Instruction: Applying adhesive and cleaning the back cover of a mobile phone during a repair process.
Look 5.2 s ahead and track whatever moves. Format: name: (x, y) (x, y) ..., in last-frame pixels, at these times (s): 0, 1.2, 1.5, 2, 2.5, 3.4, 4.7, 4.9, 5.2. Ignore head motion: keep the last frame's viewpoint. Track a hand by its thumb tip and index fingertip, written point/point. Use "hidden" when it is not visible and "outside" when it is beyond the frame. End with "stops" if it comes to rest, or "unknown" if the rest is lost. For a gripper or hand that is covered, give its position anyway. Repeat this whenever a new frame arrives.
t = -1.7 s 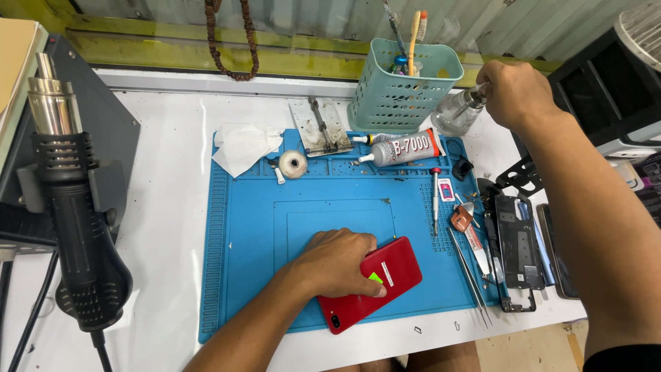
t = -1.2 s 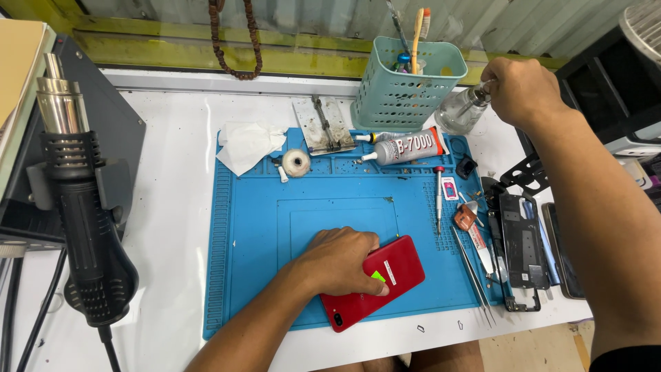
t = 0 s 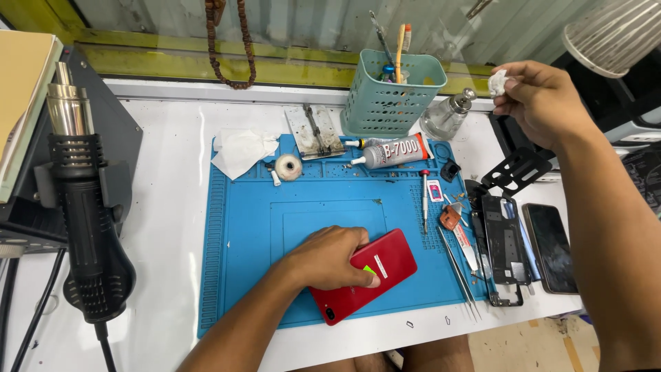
red Oppo smartphone: (364, 276) (381, 258) (382, 259) (381, 259) (381, 258) (376, 245) (378, 251) (377, 250) (376, 246)
small crumpled white tissue wad: (498, 83) (478, 86) (465, 92) (464, 94) (468, 89) (450, 242) (425, 207) (422, 207) (415, 213)
left hand: (376, 289)/(365, 260) (391, 251)/(398, 237) (393, 253)/(398, 236) (392, 252)/(398, 236) (393, 251)/(397, 236) (390, 248)/(390, 222) (401, 258)/(395, 230) (399, 257)/(393, 227) (396, 256)/(387, 223)
right hand: (507, 83)/(495, 75) (481, 84)/(480, 80) (478, 92)/(467, 92) (476, 91)/(464, 91) (474, 88)/(469, 87) (451, 248)/(449, 230) (421, 209)/(425, 200) (418, 209)/(425, 202) (408, 213)/(417, 209)

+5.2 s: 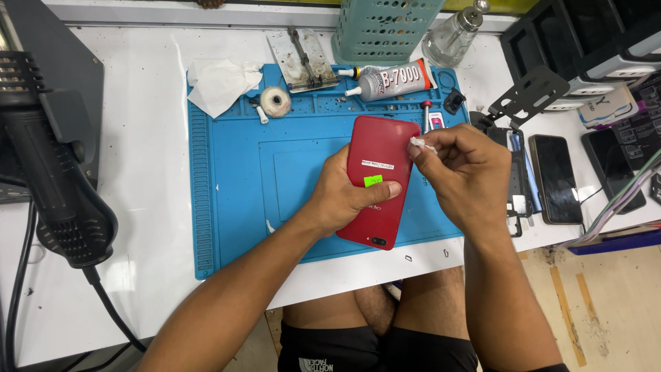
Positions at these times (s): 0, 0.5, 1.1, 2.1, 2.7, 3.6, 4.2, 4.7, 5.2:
red Oppo smartphone: (378, 182) (371, 173) (368, 167) (373, 179) (349, 149) (364, 167) (360, 165) (355, 158) (363, 170)
small crumpled white tissue wad: (420, 145) (401, 173) (398, 216) (415, 137) (423, 158) (388, 145) (384, 180) (380, 214) (413, 147)
left hand: (399, 191)/(390, 157) (393, 182)/(382, 147) (388, 171)/(377, 137) (395, 182)/(387, 151) (377, 154)/(362, 126) (383, 169)/(374, 142) (378, 164)/(368, 138) (373, 155)/(366, 136) (380, 168)/(373, 145)
right hand: (413, 145)/(423, 139) (398, 177)/(400, 171) (396, 221)/(396, 213) (414, 131)/(415, 131) (429, 157)/(428, 156) (390, 141)/(388, 147) (385, 177)/(384, 180) (385, 211)/(382, 217) (424, 144)/(419, 139)

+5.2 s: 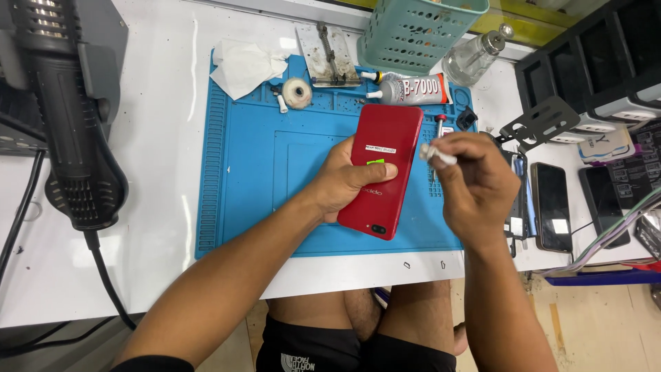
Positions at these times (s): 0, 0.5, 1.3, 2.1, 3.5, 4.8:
red Oppo smartphone: (380, 170) (378, 171) (375, 164) (369, 153) (369, 151) (376, 162)
small crumpled white tissue wad: (435, 154) (415, 141) (392, 218) (426, 121) (412, 117) (412, 117)
left hand: (398, 171)/(392, 148) (396, 170)/(391, 147) (392, 161)/(389, 143) (386, 152)/(374, 137) (383, 153)/(374, 138) (390, 163)/(390, 141)
right hand: (447, 153)/(443, 147) (414, 138)/(411, 141) (394, 216)/(389, 222) (436, 122)/(442, 119) (430, 95)/(453, 66) outside

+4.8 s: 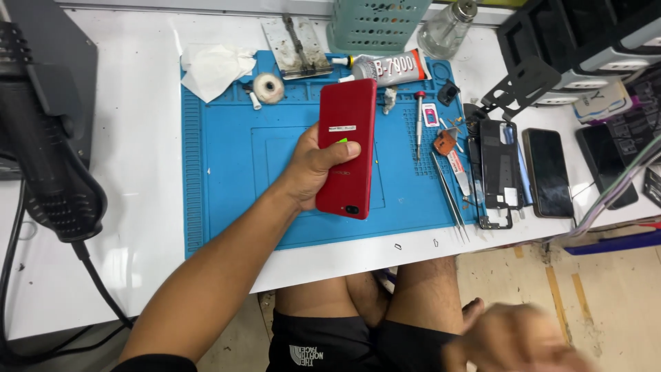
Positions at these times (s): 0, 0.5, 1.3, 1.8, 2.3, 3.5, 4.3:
red Oppo smartphone: (346, 149) (347, 163) (351, 168) (346, 168) (348, 165) (346, 171) (354, 165)
left hand: (357, 147)/(359, 125) (353, 160)/(363, 145) (361, 176)/(366, 149) (364, 174)/(358, 152) (363, 172)/(358, 147) (362, 176)/(355, 148) (370, 173)/(362, 147)
right hand: (574, 361)/(538, 370) outside (346, 355)/(354, 359) (370, 348)/(369, 345) (568, 279)/(560, 270) (658, 91)/(644, 93) (649, 93)/(629, 98)

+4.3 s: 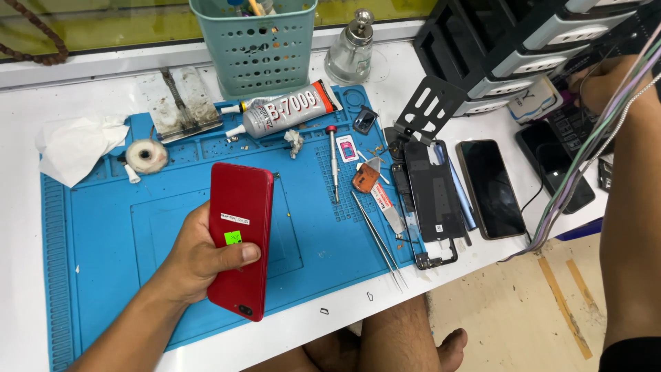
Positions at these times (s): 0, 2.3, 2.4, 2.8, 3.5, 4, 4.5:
red Oppo smartphone: (240, 241) (239, 266) (244, 276) (244, 280) (252, 255) (259, 243) (231, 222)
left hand: (255, 250)/(256, 212) (261, 282)/(259, 235) (264, 292)/(266, 243) (244, 301)/(271, 243) (253, 268)/(246, 256) (234, 234)/(180, 200) (243, 242)/(265, 223)

